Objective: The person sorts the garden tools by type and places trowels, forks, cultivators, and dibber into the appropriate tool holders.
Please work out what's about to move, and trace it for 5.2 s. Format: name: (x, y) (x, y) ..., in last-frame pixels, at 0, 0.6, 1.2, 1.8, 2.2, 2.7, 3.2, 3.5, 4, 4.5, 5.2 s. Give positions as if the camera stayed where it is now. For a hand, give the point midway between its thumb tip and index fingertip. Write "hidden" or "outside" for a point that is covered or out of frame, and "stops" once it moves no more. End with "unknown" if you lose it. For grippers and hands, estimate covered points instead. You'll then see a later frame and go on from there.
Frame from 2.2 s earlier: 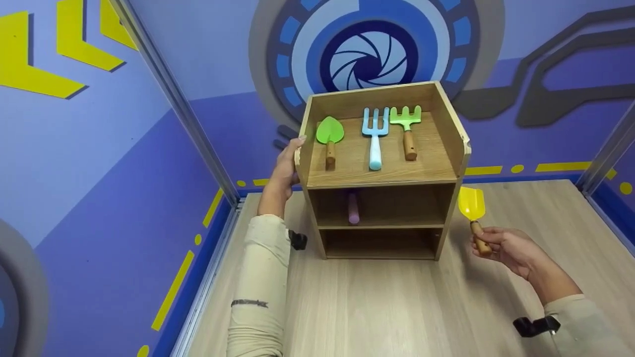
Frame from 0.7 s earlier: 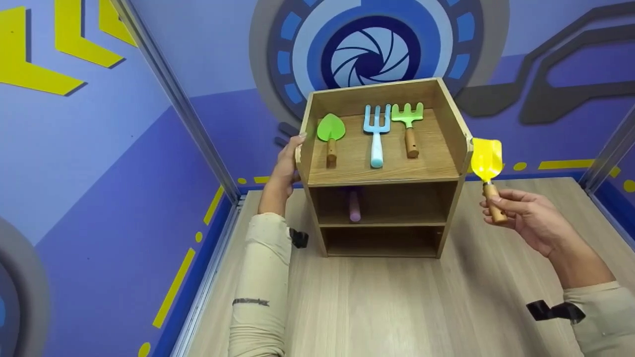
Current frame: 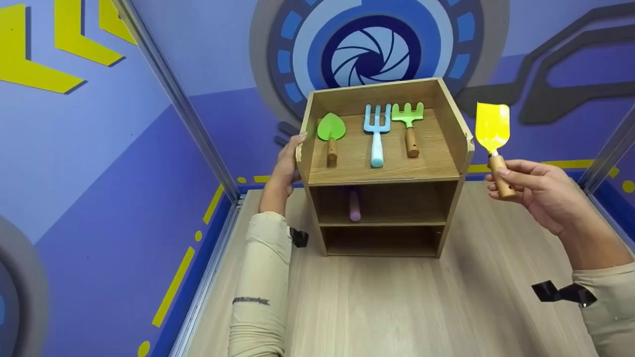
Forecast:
yellow toy shovel with wooden handle: (493, 151) (487, 143) (469, 149) (453, 160) (445, 172) (436, 187) (425, 199) (421, 207) (415, 224) (418, 226) (421, 228)
right hand: (496, 175) (490, 169) (475, 174) (461, 186) (455, 196) (448, 211) (440, 222) (437, 229) (433, 245) stops

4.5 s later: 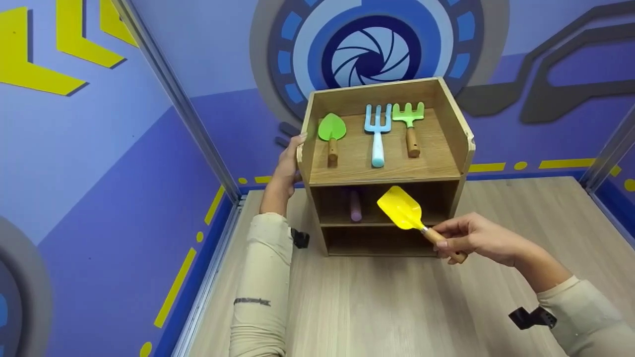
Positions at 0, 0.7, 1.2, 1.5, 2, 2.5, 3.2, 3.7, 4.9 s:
yellow toy shovel with wooden handle: (420, 226) (422, 228) (421, 229) (419, 229) (417, 226) (414, 224) (412, 223) (411, 221) (408, 215)
right hand: (435, 246) (435, 246) (432, 246) (429, 246) (423, 241) (421, 239) (419, 237) (417, 236) (414, 234)

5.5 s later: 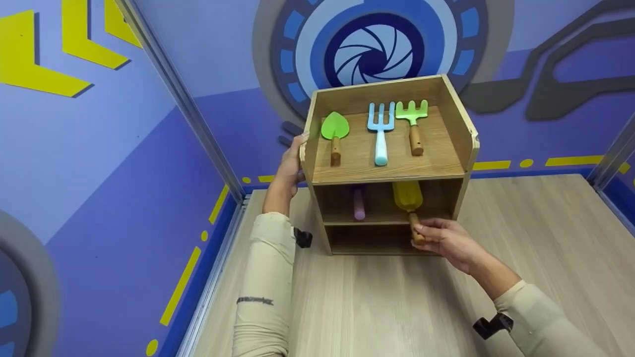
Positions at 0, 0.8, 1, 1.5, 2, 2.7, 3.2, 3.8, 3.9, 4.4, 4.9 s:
yellow toy shovel with wooden handle: (411, 210) (411, 209) (410, 208) (411, 208) (410, 205) (408, 201) (407, 199) (406, 194) stops

